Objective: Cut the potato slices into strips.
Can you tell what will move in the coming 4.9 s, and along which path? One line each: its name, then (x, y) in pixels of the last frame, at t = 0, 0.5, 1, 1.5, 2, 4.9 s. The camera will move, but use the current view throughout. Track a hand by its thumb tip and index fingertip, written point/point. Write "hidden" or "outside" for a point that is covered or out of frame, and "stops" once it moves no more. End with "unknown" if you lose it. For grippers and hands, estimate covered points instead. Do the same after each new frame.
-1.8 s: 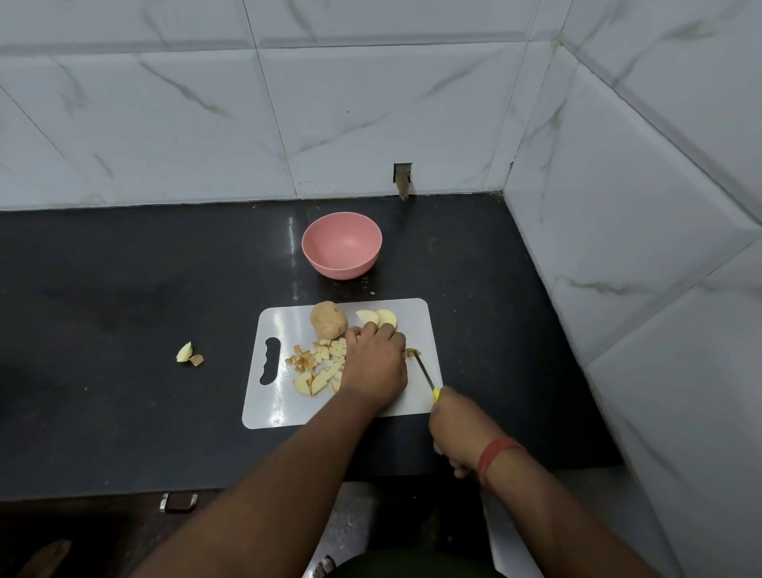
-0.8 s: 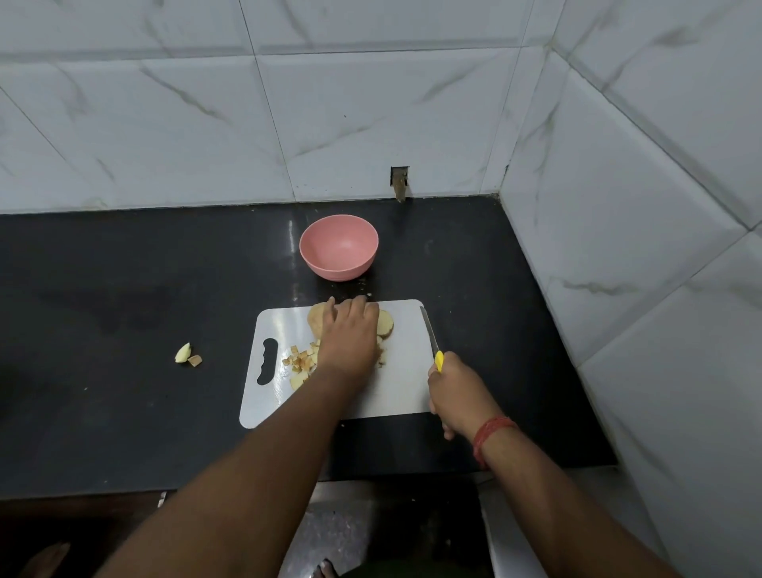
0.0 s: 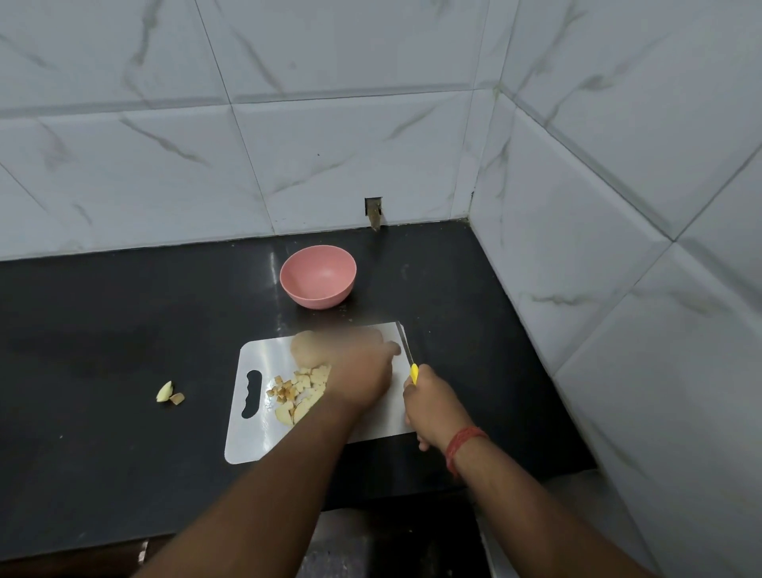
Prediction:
yellow-handled knife: (413, 366) (419, 379) (428, 390) (430, 396) (429, 387) (395, 397)
half-round potato slice: hidden hidden (396, 390) (399, 391) hidden (387, 377)
left hand: (384, 354)/(397, 344) (394, 386)/(388, 369) (389, 390)/(388, 371) (393, 388)/(381, 375) (382, 371)/(394, 358) (383, 377)/(379, 372)
right hand: (412, 384)/(409, 383) (417, 394)/(414, 398) (426, 404)/(422, 410) (430, 409)/(427, 420) (426, 401)/(423, 408) (394, 428)/(355, 416)

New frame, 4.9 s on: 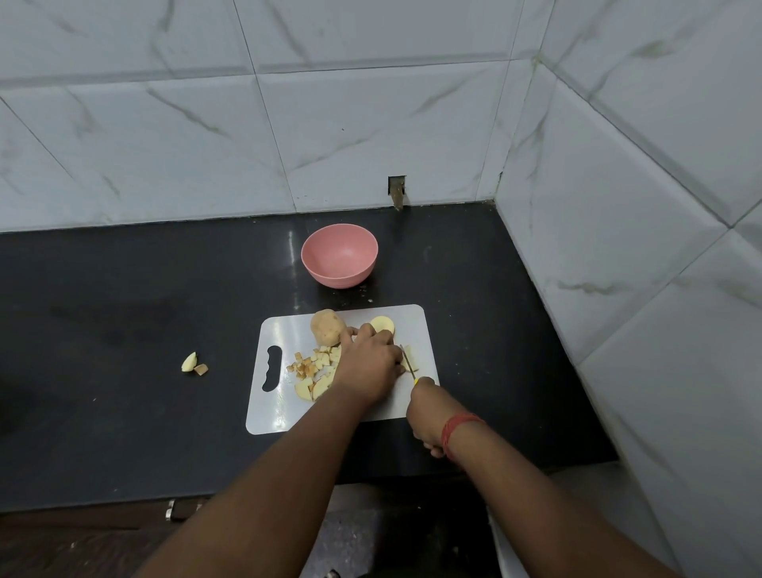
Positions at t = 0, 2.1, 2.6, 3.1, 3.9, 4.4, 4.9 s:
yellow-handled knife: (414, 379) (433, 382) (435, 378) (417, 371) (427, 388) (427, 395) (427, 402)
right hand: (412, 409)/(375, 395) (440, 404)/(435, 410) (440, 403)/(434, 401) (414, 450)/(413, 392) (414, 424)/(419, 425) unknown

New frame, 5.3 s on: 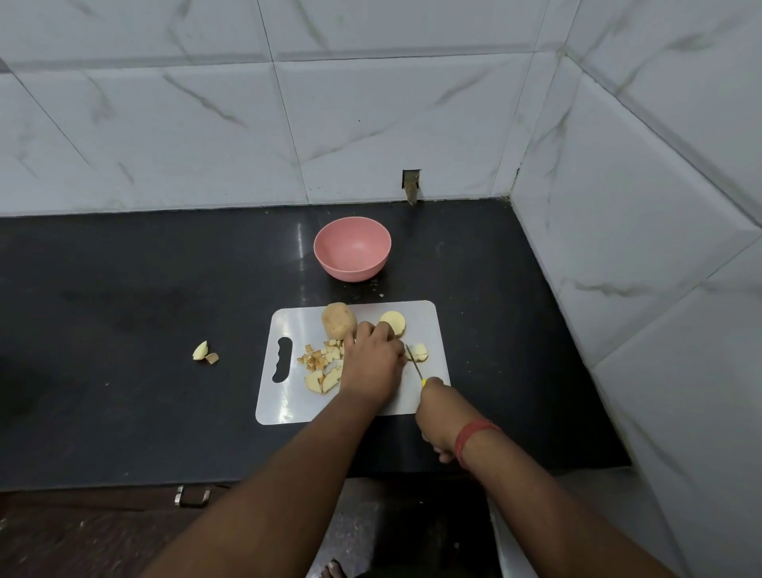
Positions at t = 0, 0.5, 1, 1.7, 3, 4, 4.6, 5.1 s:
yellow-handled knife: (423, 379) (421, 388) (457, 355) (444, 347) (437, 353) (452, 396) (430, 356) (435, 379)
round potato slice: (393, 322) (393, 322) (393, 322) (401, 324) (422, 343) stops
left hand: (403, 350)/(399, 350) (404, 349)/(399, 346) (408, 355)/(409, 340) (400, 329)/(401, 303) (424, 355)/(423, 329) (423, 350)/(418, 334) (419, 350)/(413, 343) (421, 351)/(412, 341)
right hand: (427, 400)/(423, 426) (422, 418)/(423, 407) (465, 381)/(459, 378) (445, 368)/(444, 365) (437, 368)/(438, 398) (461, 470)/(444, 435) (431, 380)/(426, 381) (444, 379)/(432, 388)

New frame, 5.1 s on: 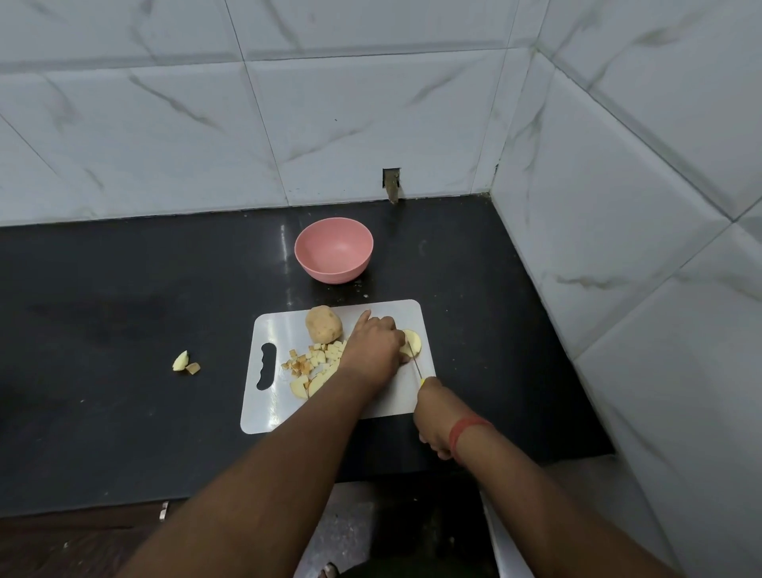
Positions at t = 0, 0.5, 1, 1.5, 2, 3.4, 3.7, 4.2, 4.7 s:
yellow-handled knife: (421, 378) (430, 382) (410, 360) (413, 367) (416, 374) (412, 376) (425, 400) (439, 359) (442, 357)
left hand: (407, 350)/(398, 340) (400, 347)/(394, 339) (405, 353)/(390, 345) (397, 347)/(391, 342) (396, 345)/(391, 346) (399, 346)/(394, 343) (399, 344)/(391, 337) (402, 350)/(418, 319) (412, 351)/(399, 328)
right hand: (430, 378)/(419, 388) (432, 409)/(421, 404) (411, 383)/(413, 382) unknown

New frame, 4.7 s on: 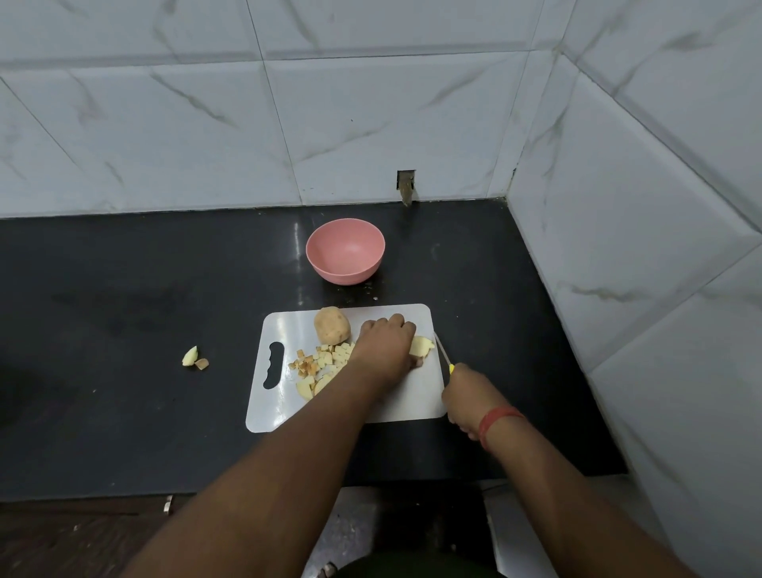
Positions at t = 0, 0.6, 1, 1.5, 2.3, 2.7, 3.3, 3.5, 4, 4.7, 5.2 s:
yellow-handled knife: (450, 365) (443, 370) (442, 377) (437, 378) (438, 386) (443, 382) (437, 391) (445, 377) (436, 373) (439, 366) (424, 358)
left hand: (420, 356)/(408, 332) (422, 357)/(410, 328) (397, 353)/(408, 324) (400, 350)/(414, 324) (400, 348)/(411, 323) (409, 353)/(409, 327) (400, 352)/(409, 328) stops
right hand: (458, 391)/(453, 387) (454, 395)/(450, 384) (452, 405)/(451, 391) (439, 402)/(440, 395) (443, 412)/(442, 404) (446, 405)/(445, 399) (439, 416)/(440, 408) (447, 402)/(446, 396) (443, 391)/(442, 379) (445, 387)/(445, 376) (421, 382)/(418, 403)

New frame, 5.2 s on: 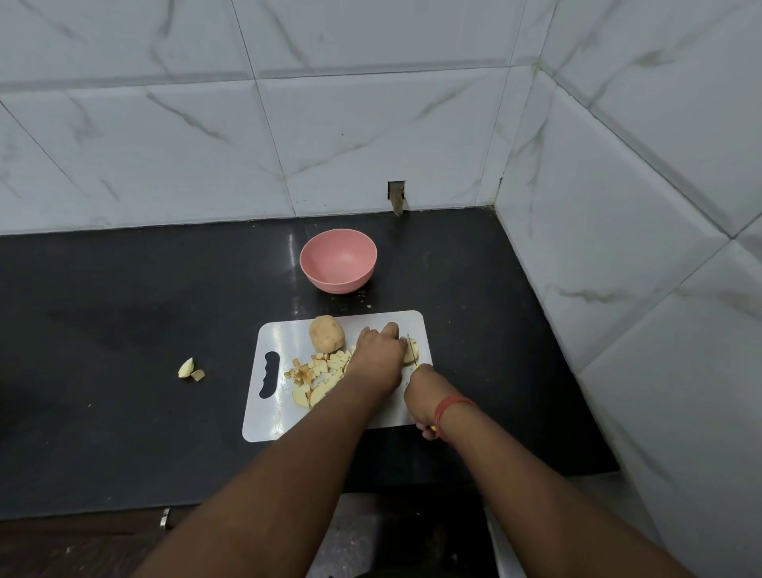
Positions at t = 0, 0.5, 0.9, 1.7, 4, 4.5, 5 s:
yellow-handled knife: (417, 364) (430, 410) (419, 369) (425, 411) (403, 375) (427, 403) (444, 365)
left hand: (392, 355)/(401, 342) (393, 353)/(399, 341) (397, 358)/(397, 343) (397, 358)/(399, 348) (392, 354)/(392, 354) (393, 352)/(391, 348) (401, 356)/(408, 346)
right hand: (415, 387)/(412, 408) (438, 492)/(446, 480) (423, 391)/(418, 394) (459, 491)/(460, 482) (392, 401)/(400, 398) (414, 442)/(416, 447) (443, 380)/(440, 389)

